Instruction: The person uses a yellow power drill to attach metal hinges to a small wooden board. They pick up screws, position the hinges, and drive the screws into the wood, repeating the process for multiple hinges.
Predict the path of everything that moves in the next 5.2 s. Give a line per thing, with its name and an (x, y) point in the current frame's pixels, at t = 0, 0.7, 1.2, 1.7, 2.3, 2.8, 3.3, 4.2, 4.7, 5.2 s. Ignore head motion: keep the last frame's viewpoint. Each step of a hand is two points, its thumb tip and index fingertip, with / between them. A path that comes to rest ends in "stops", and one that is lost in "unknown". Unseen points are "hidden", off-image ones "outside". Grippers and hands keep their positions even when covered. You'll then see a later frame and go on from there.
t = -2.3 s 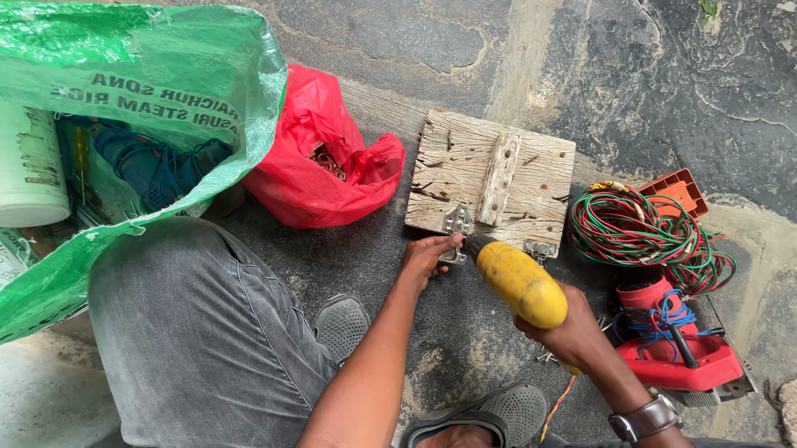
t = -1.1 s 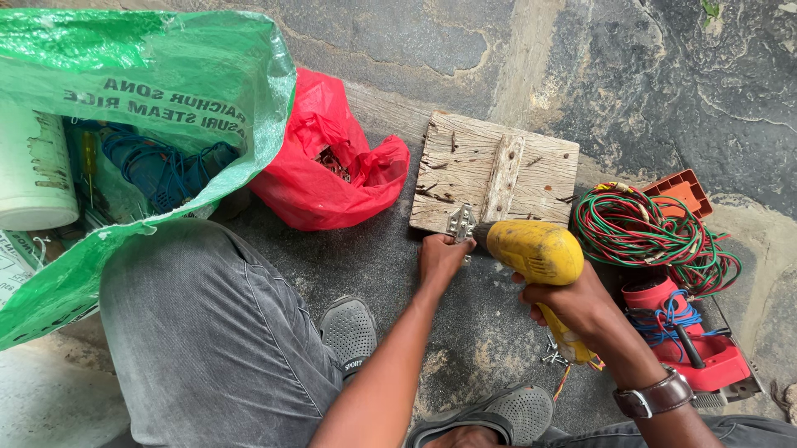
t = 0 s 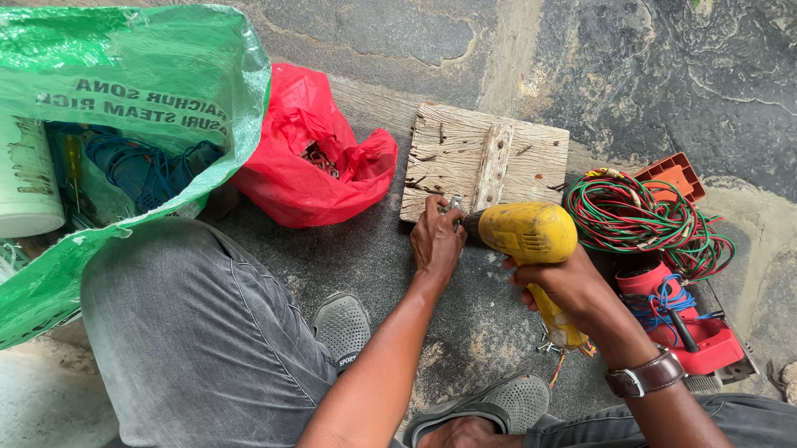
yellow power drill: (529, 235) (508, 213) (512, 219) (518, 228) (509, 230) (511, 238) (509, 213) (515, 224) (510, 222) (511, 218)
metal hinge with mounting plate: (453, 207) (456, 226) (464, 259) stops
left hand: (458, 227)/(458, 217) (446, 219)/(453, 197) (531, 183)/(537, 205) (535, 199)/(539, 214) (517, 199)/(530, 214) (519, 206)/(529, 219) (510, 178)/(526, 194) (520, 192)/(532, 206) (518, 190)/(530, 204) (520, 184)/(535, 201)
right hand: (516, 281)/(508, 255) (505, 261)/(505, 248) (504, 261)/(509, 256) (505, 270)/(509, 263) (503, 270)/(511, 266) (499, 277)/(504, 263) (503, 260)/(510, 259) (508, 267)/(513, 259) (503, 264)/(511, 257) (502, 260)/(506, 257)

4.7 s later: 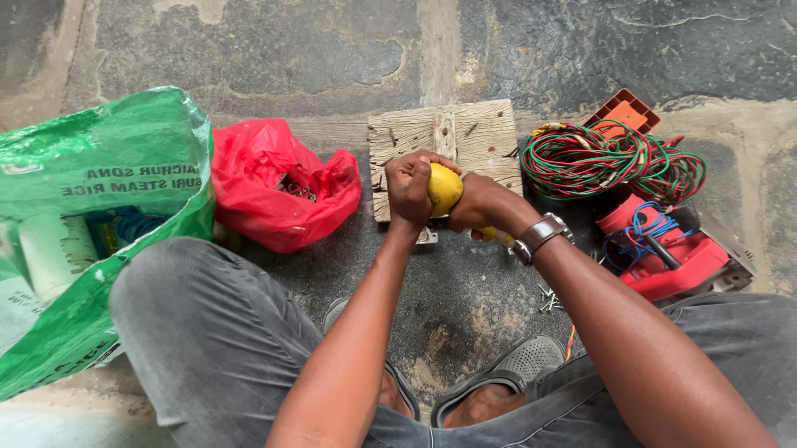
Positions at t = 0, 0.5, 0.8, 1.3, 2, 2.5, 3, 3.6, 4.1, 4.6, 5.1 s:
yellow power drill: (443, 189) (442, 186) (440, 187) (606, 148) (705, 148) (669, 153) (541, 184) (500, 178) (457, 263) (432, 267) (428, 271)
metal hinge with mounting plate: (427, 235) (427, 235) (427, 235) (424, 213) (419, 210) stops
small silver screw: hidden hidden hidden hidden hidden hidden (429, 200) (416, 195) (422, 209) (426, 220) (424, 216)
left hand: (428, 158)/(452, 168) (427, 153)/(452, 164) (416, 157)/(434, 164) (437, 233)/(430, 238) (528, 303)/(525, 293) (500, 291)/(502, 286) (420, 193)/(426, 196) (403, 195)/(412, 199) (422, 212)/(430, 209) (418, 223)/(424, 217) (418, 211)/(421, 214)
right hand: (456, 229)/(464, 222) (453, 225)/(459, 222) (450, 226)/(455, 221) (564, 207)/(560, 174) (645, 197)/(644, 175) (621, 202)/(623, 170) (521, 225)/(506, 223) (484, 222)/(475, 212) (469, 284)/(458, 237) (444, 292)/(441, 228) (442, 294)/(436, 229)

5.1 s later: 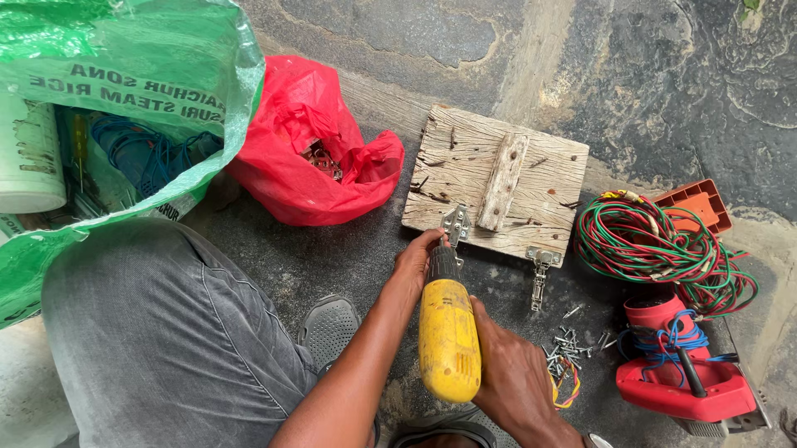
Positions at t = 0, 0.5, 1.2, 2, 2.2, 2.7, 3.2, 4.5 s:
yellow power drill: (448, 336) (453, 325) (461, 314) (497, 243) (493, 239) (496, 234) (491, 241) (447, 223)
left hand: (442, 229)/(442, 231) (437, 235)/(445, 236) (436, 236)/(443, 236) (439, 225)/(448, 234) (445, 185)/(458, 189) (505, 195)/(518, 218) (493, 203)/(511, 218) (428, 176)/(460, 194)
right hand: (456, 370)/(474, 289) (458, 359)/(479, 283) (468, 347)/(484, 276) (493, 294)/(494, 280) (490, 292)/(495, 280) (493, 284)/(497, 279) (488, 289)/(500, 287) (447, 272)/(466, 269)

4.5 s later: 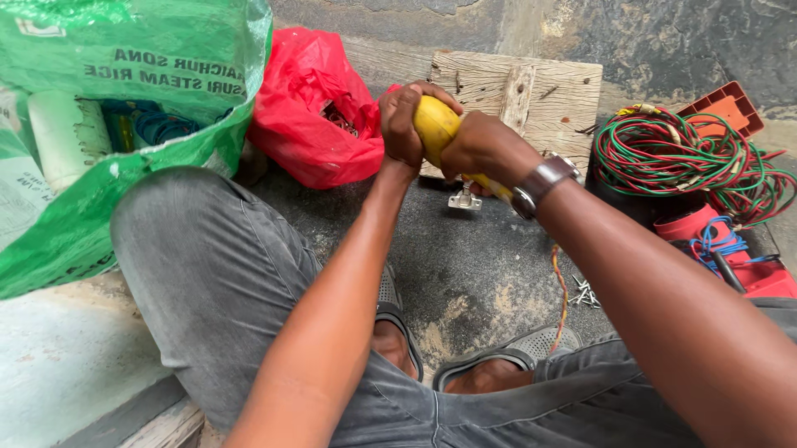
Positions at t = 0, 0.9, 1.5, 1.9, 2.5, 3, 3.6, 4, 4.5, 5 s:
yellow power drill: (437, 129) (539, 163) outside outside outside outside (692, 169) (471, 288) (462, 264) (461, 263)
small silver screw: hidden hidden hidden hidden hidden (564, 256) (462, 109) (409, 107) (440, 80) (457, 99)
left hand: (413, 86)/(446, 104) (484, 99)/(503, 104) (545, 274)/(550, 261) (563, 266)/(566, 259) (540, 267)/(548, 264) (553, 272)/(557, 269) (460, 118)/(464, 114) (415, 67)/(420, 82) (429, 57)/(442, 64) (454, 78)/(461, 83)
right hand: (444, 175)/(460, 170) (510, 204)/(509, 186) (722, 200)/(736, 172) (753, 199)/(769, 173) (744, 192)/(759, 168) (696, 198)/(706, 171) (577, 229)/(575, 200) (501, 262)/(488, 196) (532, 237)/(516, 180) (537, 237)/(514, 182)

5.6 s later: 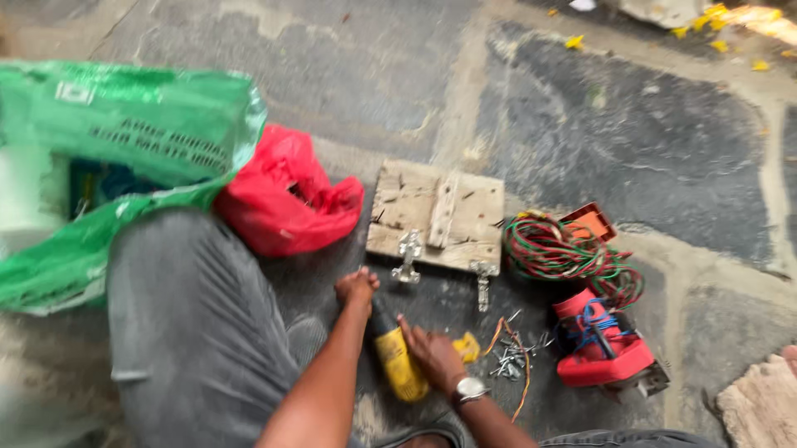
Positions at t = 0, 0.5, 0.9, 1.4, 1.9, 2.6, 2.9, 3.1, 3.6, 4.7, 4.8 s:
small silver screw: (379, 254) (356, 279) hidden hidden hidden (418, 242) (412, 230) (415, 239) hidden hidden hidden
left hand: (366, 267)/(367, 270) (362, 278)/(359, 282) (408, 260)/(397, 232) (420, 246)/(409, 238) (423, 244)/(408, 240) (423, 242)/(405, 241) (423, 236)/(413, 238) (421, 240)/(408, 241) (423, 240)/(411, 239) (405, 236)/(397, 228) (408, 235)/(400, 227)
right hand: (418, 349)/(401, 315) (419, 363)/(405, 321) (402, 302)/(424, 288) (402, 275)/(397, 278) (403, 272)/(399, 275) (404, 274)/(400, 278) (405, 272)/(402, 278) (403, 272)/(401, 278) (403, 274)/(401, 280) (423, 359)/(416, 333) (418, 360)/(416, 344)

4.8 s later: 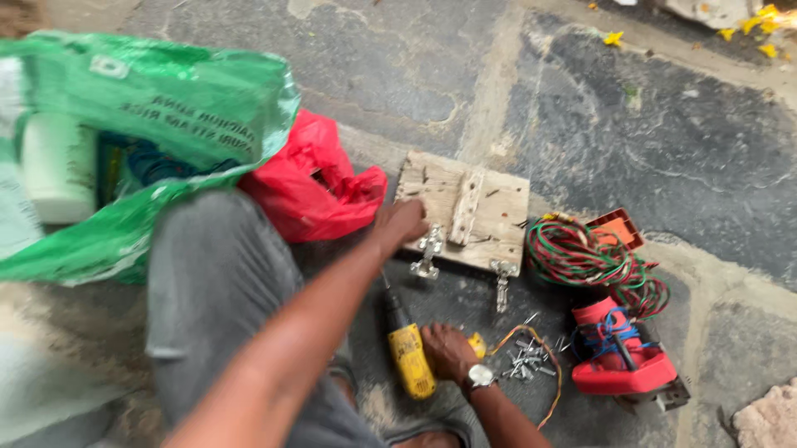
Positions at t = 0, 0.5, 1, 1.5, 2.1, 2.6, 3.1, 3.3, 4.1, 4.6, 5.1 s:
yellow power drill: (410, 358) (446, 383) (468, 338) (448, 339) (459, 340) (463, 365) (453, 395) (452, 398) (450, 391) (441, 383) (440, 381)
red plastic bag: (311, 182) (311, 182) (322, 181) (348, 161) (497, 195) (497, 195) (497, 195) (497, 195) (497, 195) (401, 159) (422, 146)
shiny metal cabinet hinge: hidden hidden hidden hidden (321, 190) (419, 199) (485, 232) (498, 222) (340, 183) hidden hidden
left hand: (427, 226)/(420, 217) (362, 149)/(363, 145) (337, 238)/(333, 239) (324, 203)/(323, 192) (307, 185)/(315, 176) (406, 197)/(426, 184) (474, 221)/(479, 213) (485, 204)/(494, 199) (357, 169)/(358, 175) (315, 181)/(306, 189) (332, 180)/(320, 182)
right hand: (430, 352)/(429, 335) (473, 390)/(468, 358) (453, 381)/(459, 356) (445, 384)/(445, 366) (447, 380)/(453, 371) (454, 399)/(462, 386) (467, 403)/(467, 397) (464, 402)/(462, 393) (457, 389)/(458, 390) (450, 398)/(452, 394) (449, 392)/(450, 392)

